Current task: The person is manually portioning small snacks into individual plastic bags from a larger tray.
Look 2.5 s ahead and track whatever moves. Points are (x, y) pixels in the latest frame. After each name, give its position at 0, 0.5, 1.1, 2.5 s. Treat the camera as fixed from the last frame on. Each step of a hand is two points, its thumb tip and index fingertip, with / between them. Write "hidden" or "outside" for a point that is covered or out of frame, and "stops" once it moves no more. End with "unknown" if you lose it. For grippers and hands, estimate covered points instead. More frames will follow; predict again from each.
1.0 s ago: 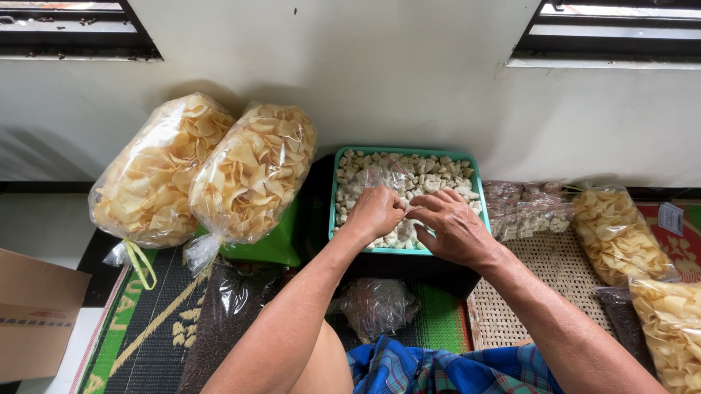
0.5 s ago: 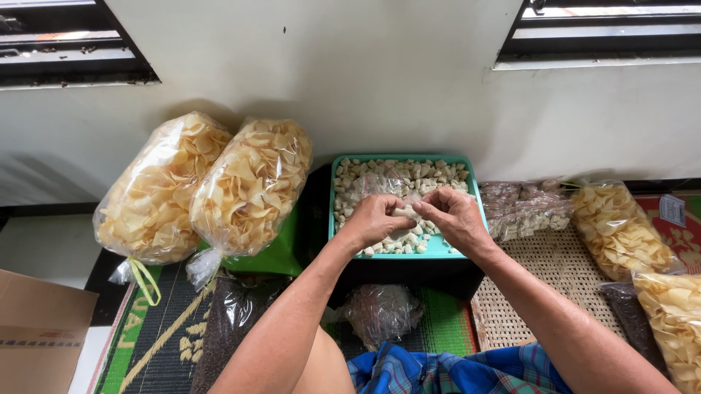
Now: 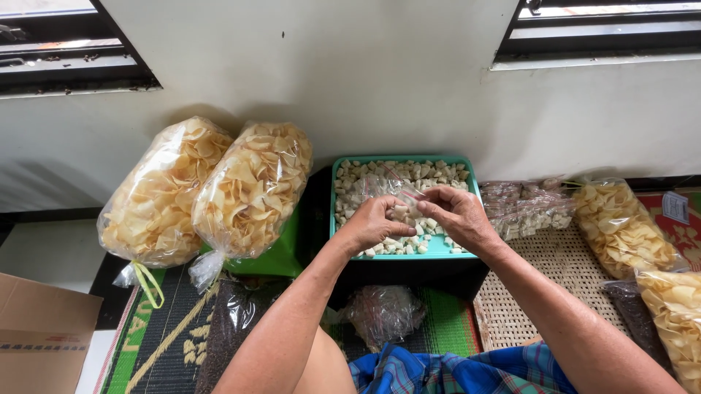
small clear plastic snack bag: (406, 210) (406, 215) (407, 223) (511, 236)
left hand: (415, 234)/(409, 213) (412, 233)/(402, 212) (408, 212)/(407, 207) (297, 341)/(298, 313)
right hand: (418, 208)/(421, 206) (421, 211)/(424, 210) (413, 212)/(415, 200) (522, 240)/(514, 241)

